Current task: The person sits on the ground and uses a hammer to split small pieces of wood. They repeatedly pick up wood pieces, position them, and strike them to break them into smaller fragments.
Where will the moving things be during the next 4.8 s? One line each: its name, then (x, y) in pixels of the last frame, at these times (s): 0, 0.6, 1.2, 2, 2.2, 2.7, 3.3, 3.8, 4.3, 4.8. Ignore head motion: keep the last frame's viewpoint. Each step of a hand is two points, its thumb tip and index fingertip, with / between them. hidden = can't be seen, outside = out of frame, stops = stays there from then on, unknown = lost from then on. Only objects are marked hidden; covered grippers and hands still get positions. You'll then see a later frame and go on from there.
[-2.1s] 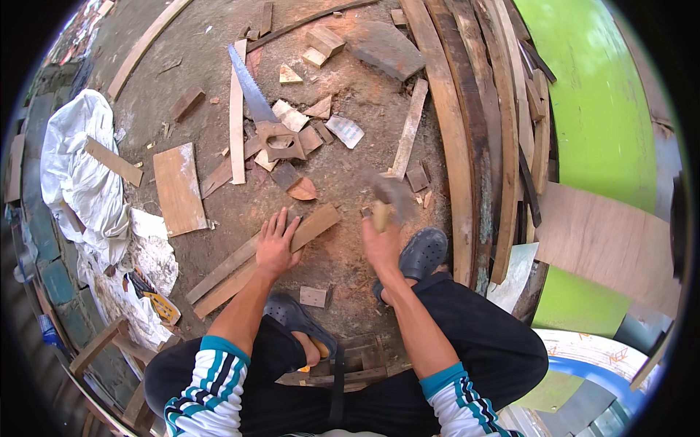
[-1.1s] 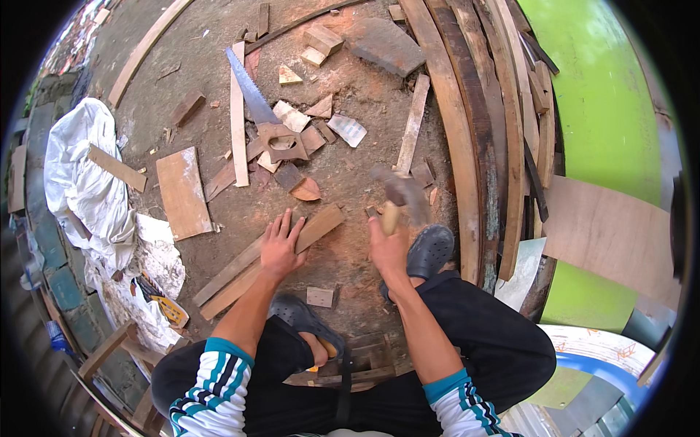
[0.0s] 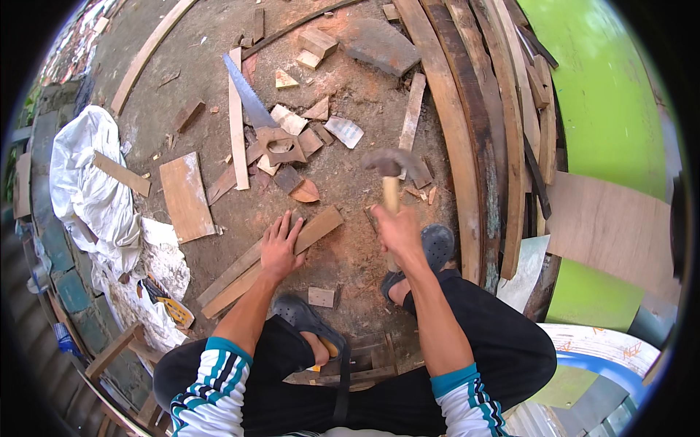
claw hammer with wooden handle: (392, 193) (422, 192) (369, 214) (398, 184) (375, 221) (375, 215) (375, 201) (375, 198) (383, 256) (467, 312)
long brown wooden plank: (275, 262) (275, 263) (275, 261) (275, 261) (275, 261) (274, 260) (273, 263) (272, 262) (271, 258) (272, 246)
right hand: (377, 208)/(375, 221) (391, 198)/(390, 211) (368, 218)/(373, 228) (371, 201)/(373, 209) (363, 241)/(368, 245) (367, 235)/(374, 238) (369, 217)/(373, 227) (366, 217)/(369, 219) (382, 280)/(384, 280) (452, 332)/(464, 332)

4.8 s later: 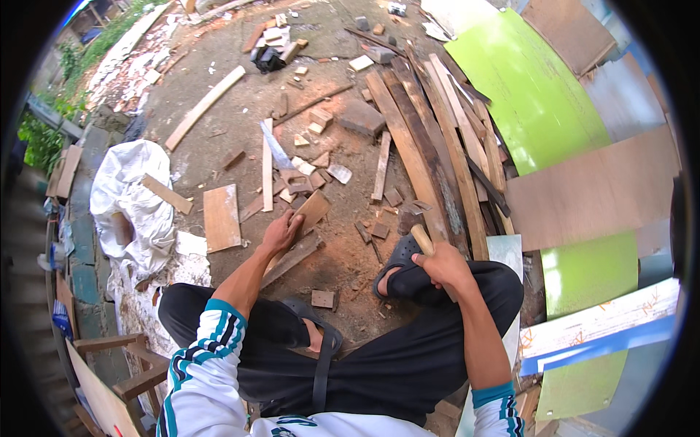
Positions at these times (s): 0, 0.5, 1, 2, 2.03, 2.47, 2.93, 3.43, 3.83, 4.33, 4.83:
claw hammer with wooden handle: (422, 239) (345, 205) (314, 235) (333, 251) (336, 254) (353, 252) (399, 266) (405, 262) (394, 263) (419, 264) (407, 264)
long brown wooden plank: (287, 235) (267, 211) (281, 268) (318, 278) (321, 280) (323, 274) (334, 272) (345, 273) (345, 283) (341, 281) (332, 276)
left hand: (301, 217)/(296, 212) (194, 157)/(236, 143) (229, 238)/(258, 221) (305, 248)/(289, 240) (306, 250)/(291, 242) (282, 232)/(291, 229) (287, 215)/(297, 215) (306, 214)/(309, 223) (324, 253)/(311, 249) (330, 256)/(327, 258) (368, 256)/(362, 253)
right hand: (415, 256)/(429, 265) (328, 223)/(338, 232) (289, 270)/(307, 255) (326, 277)/(344, 262) (328, 279)/(347, 265) (351, 274)/(363, 272) (389, 280)/(392, 285) (393, 277)/(398, 280) (385, 281)/(391, 282) (410, 288)/(424, 287) (412, 285)/(424, 268)

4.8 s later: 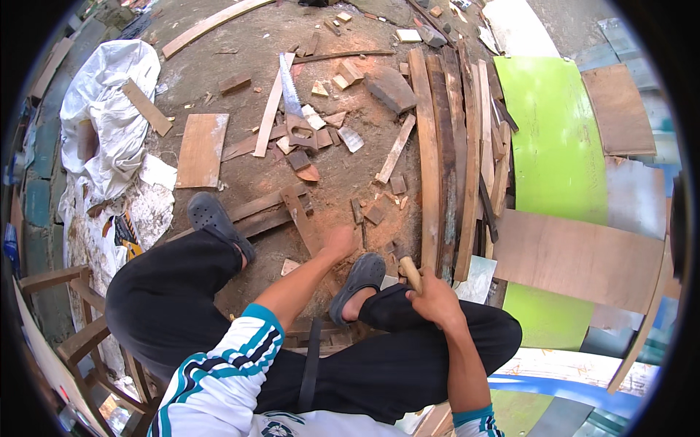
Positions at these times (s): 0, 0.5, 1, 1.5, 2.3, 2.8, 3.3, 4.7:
claw hammer with wooden handle: (410, 271) (422, 268) (377, 264) (338, 264) (355, 245) (341, 235) (306, 210) (291, 215)
small dark wooden block: (375, 215) (369, 216) (323, 216) (303, 217) (307, 212) (303, 211) (302, 208) (299, 203)
left hand: (358, 239)/(351, 233) (373, 221)/(379, 211) (338, 235)/(334, 212) (310, 220)/(301, 206) (308, 215)/(297, 206) (300, 212)/(294, 206) (300, 208)/(296, 204) (292, 200)/(297, 201)
right hand: (411, 295)/(425, 280) (421, 296)/(436, 262) (388, 290)/(378, 271) (349, 280)/(341, 265) (351, 245)/(350, 242) (341, 214)/(345, 229) (293, 162)/(299, 175) (284, 188)/(291, 197)

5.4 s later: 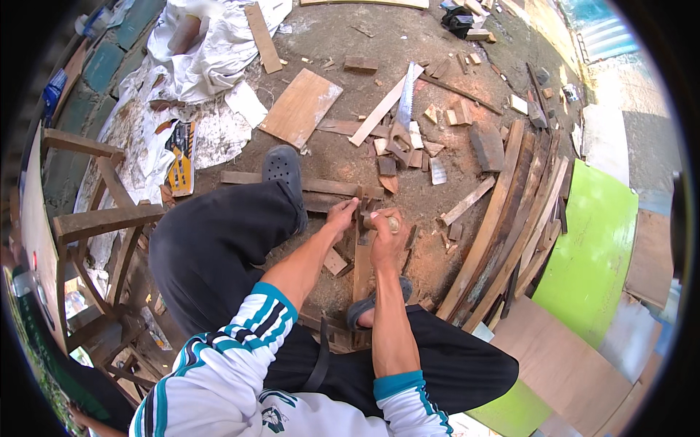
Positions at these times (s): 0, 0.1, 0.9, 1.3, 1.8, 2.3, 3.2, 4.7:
claw hammer with wooden handle: (378, 223) (375, 220) (361, 218) (378, 218) (374, 233) (370, 247) (394, 298) (401, 301)
long brown wooden plank: (362, 262) (362, 262) (350, 259) (361, 258) (357, 277) (371, 277) stops
left hand: (353, 197)/(359, 202) (352, 195)/(358, 202) (363, 194)/(367, 205) (382, 203)/(387, 208) (380, 215)/(381, 221) (386, 245)/(380, 256) (397, 243)/(388, 254) (342, 237)/(342, 208)
right hand: (373, 213)/(373, 220) (372, 210)/(371, 218) (353, 208)/(360, 209) (372, 230)/(376, 233) (368, 244)/(371, 244) (364, 273)/(378, 254) (398, 328)/(404, 301) (405, 322)/(407, 307)

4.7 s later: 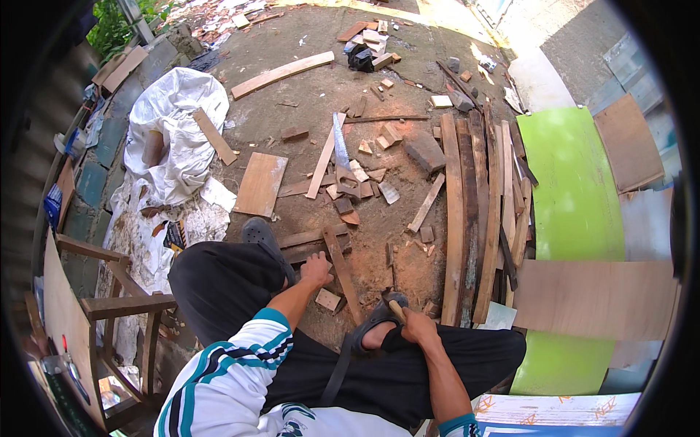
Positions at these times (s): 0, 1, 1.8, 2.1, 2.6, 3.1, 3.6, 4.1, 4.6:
claw hammer with wooden handle: (397, 310) (395, 308) (395, 320) (398, 326) (396, 327) (394, 328) (393, 327) (393, 324) (377, 308)
left hand: (327, 277)/(319, 253) (339, 256)/(323, 229) (347, 257)/(318, 237) (359, 282)/(349, 252) (326, 244)/(314, 214) (328, 235)/(325, 223) (330, 232)/(325, 226) (329, 232)/(325, 225) (309, 225)/(309, 227)
right hand: (408, 327)/(405, 314) (406, 323)/(405, 313) (406, 340)/(406, 328) (404, 343)/(406, 329) (403, 351)/(404, 331) (404, 348)/(404, 330) (403, 347)/(403, 329) (404, 347)/(404, 329) (390, 329)/(391, 310)

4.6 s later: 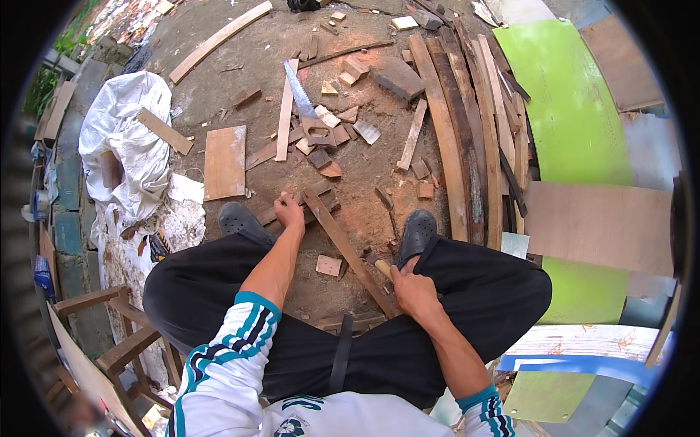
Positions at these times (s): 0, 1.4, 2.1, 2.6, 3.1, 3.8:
claw hammer with wooden handle: (384, 268) (392, 255) (386, 273) (387, 274) (308, 305) (308, 305)
long brown wooden plank: (349, 253) (355, 253) (344, 250) (289, 270) (271, 329) (271, 258)
left hand: (289, 191)/(290, 193) (322, 193)/(296, 201) (299, 191)/(277, 189) (222, 172)/(234, 162) (176, 156)/(196, 138) (176, 159)/(184, 148)
right hand: (402, 290)/(399, 268) (399, 278)/(399, 269) (393, 287)/(394, 273) (399, 262)/(399, 257) (352, 254)/(361, 232) (322, 268)/(336, 248)

